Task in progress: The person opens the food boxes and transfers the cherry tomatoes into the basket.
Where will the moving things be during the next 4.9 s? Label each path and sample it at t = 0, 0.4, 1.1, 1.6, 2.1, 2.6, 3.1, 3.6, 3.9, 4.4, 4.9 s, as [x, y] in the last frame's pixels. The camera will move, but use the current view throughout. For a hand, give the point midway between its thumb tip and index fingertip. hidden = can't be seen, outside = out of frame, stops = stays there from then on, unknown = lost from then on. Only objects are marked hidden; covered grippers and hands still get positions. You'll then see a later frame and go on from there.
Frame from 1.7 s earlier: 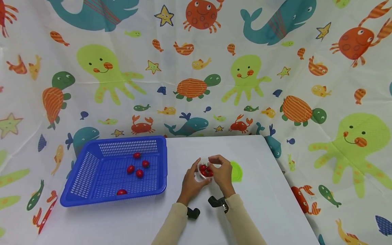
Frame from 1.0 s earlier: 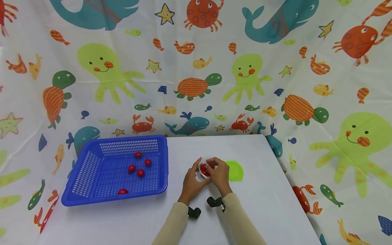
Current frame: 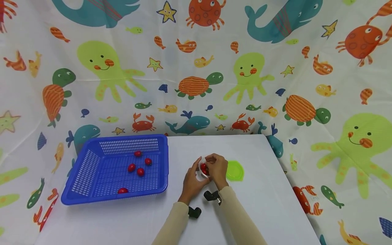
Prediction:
red cherry tomato: [204, 166] [205, 166] [199, 164] [187, 163] [172, 163] [158, 165] [149, 166] [143, 167] [141, 168] [139, 170] [137, 171]
right hand: [203, 161] [204, 161] [197, 157] [185, 157] [170, 155] [156, 156] [145, 158] [138, 160] [136, 160] [134, 162] [132, 165]

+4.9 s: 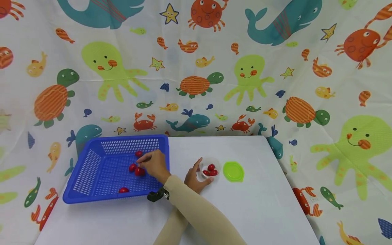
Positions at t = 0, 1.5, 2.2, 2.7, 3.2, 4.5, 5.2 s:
red cherry tomato: [138, 171] [136, 180] stops
right hand: [133, 164] [132, 170] [141, 160] [162, 153] [184, 154] [203, 173] [203, 174]

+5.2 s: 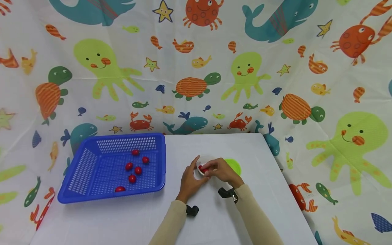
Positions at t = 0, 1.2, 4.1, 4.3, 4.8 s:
red cherry tomato: [206, 170] [202, 162] [137, 162] [133, 165] [128, 169]
right hand: [199, 172] [197, 162] [130, 164] [127, 166] [121, 171]

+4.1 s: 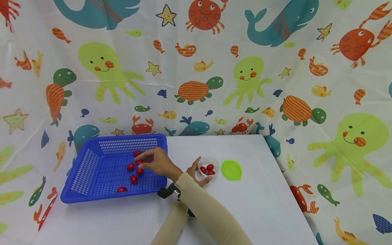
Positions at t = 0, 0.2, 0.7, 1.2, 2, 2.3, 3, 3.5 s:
red cherry tomato: [139, 163] [135, 165] [130, 169] [120, 183] stops
right hand: [132, 164] [129, 166] [123, 171] [125, 170] [155, 156] [173, 153] [198, 159] [200, 165]

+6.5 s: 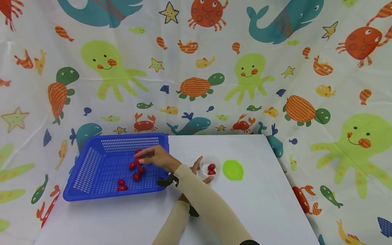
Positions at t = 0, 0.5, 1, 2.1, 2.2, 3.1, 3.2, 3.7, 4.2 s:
red cherry tomato: [139, 161] [134, 163] [132, 166] [136, 170] stops
right hand: [133, 160] [128, 163] [126, 167] [129, 167] [129, 165] [169, 144] [177, 145] [199, 155] [201, 163]

